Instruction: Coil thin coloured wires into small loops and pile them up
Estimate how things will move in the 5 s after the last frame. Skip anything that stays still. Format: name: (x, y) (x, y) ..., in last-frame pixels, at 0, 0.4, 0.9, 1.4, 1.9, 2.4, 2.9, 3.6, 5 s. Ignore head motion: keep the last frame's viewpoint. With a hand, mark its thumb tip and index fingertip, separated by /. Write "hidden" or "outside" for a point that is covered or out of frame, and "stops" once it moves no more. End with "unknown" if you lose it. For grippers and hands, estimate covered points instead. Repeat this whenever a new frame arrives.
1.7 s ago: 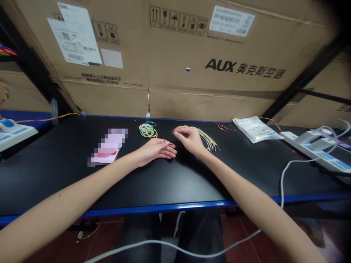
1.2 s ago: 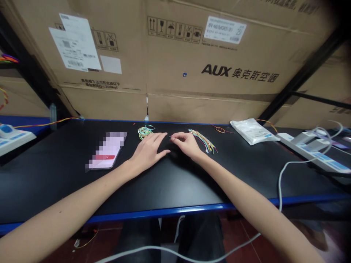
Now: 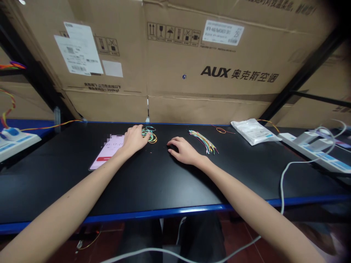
thin teal-green wire: hidden hidden hidden hidden (201, 129) (190, 149) (178, 139) (172, 139) (174, 148)
left hand: (150, 133)/(143, 128) (161, 144)/(159, 136) (175, 169)/(176, 154) (175, 168)/(176, 154) (175, 169)/(177, 155) (176, 163)/(177, 153) (177, 154)/(178, 157) (165, 147)/(164, 151) (172, 144)/(171, 147)
right hand: (170, 151)/(167, 147) (192, 130)/(189, 130) (196, 136)/(196, 137) (197, 137)/(196, 137) (198, 124)/(199, 125) (180, 128)/(177, 128) (177, 130)/(175, 125) (179, 129)/(175, 127) (178, 129)/(179, 130)

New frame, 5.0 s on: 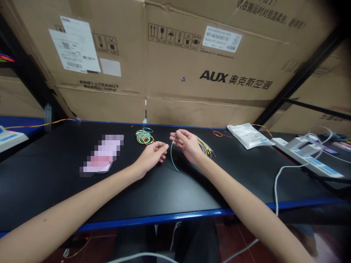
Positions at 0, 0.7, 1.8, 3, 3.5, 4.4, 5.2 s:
thin teal-green wire: (172, 151) (168, 151) (169, 151) (170, 156) (168, 158) (168, 145) (170, 146)
left hand: (170, 146)/(169, 150) (170, 149)/(172, 152) (170, 151)/(173, 155) (174, 155)/(174, 159) (174, 157)/(174, 163) (164, 139)/(168, 141) (165, 140)/(168, 141)
right hand: (176, 132)/(177, 133) (176, 132)/(169, 136) (180, 129)/(179, 134) (179, 131)/(174, 133) (177, 132)/(172, 136) (180, 129)/(172, 133) (181, 132)/(176, 130)

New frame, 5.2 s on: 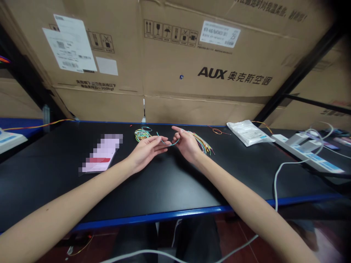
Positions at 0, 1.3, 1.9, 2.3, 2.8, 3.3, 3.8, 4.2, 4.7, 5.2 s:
thin teal-green wire: (169, 145) (169, 150) (166, 150) (166, 150) (165, 152) (164, 155) stops
left hand: (163, 138)/(166, 140) (163, 143)/(164, 148) (161, 146)/(162, 148) (159, 147)/(162, 149) (156, 148)/(163, 150) (156, 149)/(161, 152) (160, 149)/(161, 152) (158, 150)/(160, 152) (159, 149)/(160, 152) (161, 150)/(160, 153)
right hand: (179, 130)/(174, 128) (173, 136)/(170, 129) (167, 143)/(163, 144) (168, 145)/(164, 146) (168, 146)/(166, 148) (167, 148)/(165, 150) (166, 149)/(164, 150) (169, 149)/(168, 154) (167, 149)/(167, 151) (168, 149)/(167, 150)

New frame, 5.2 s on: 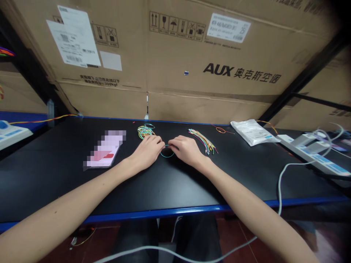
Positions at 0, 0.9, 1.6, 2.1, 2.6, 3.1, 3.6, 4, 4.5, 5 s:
thin teal-green wire: (167, 153) (170, 146) (167, 147) (168, 147) (167, 146) (169, 147) (169, 145) (170, 146) (167, 148) (167, 148)
right hand: (171, 146)/(169, 147) (170, 142)/(169, 139) (169, 143)/(168, 141) (171, 142)/(168, 142) (169, 143)/(167, 143) (170, 142)/(168, 149) (170, 140)/(168, 141) (170, 141)/(168, 141) (168, 143)/(167, 149) (168, 143)/(168, 144)

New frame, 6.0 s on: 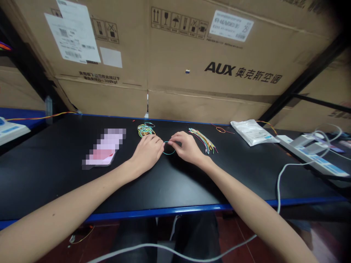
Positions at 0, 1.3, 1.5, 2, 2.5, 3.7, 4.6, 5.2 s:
left hand: (164, 145)/(163, 147) (163, 145)/(161, 147) (163, 145)/(161, 147) (163, 146)/(161, 147) (163, 145)/(160, 147) (163, 145)/(160, 150) (168, 149)/(168, 136) (169, 149)/(169, 138)
right hand: (169, 142)/(168, 146) (168, 143)/(168, 144) (168, 143)/(168, 146) (169, 143)/(167, 143) (168, 142)/(168, 149) (169, 144)/(168, 142) (174, 139)/(174, 140) (173, 139)/(171, 141)

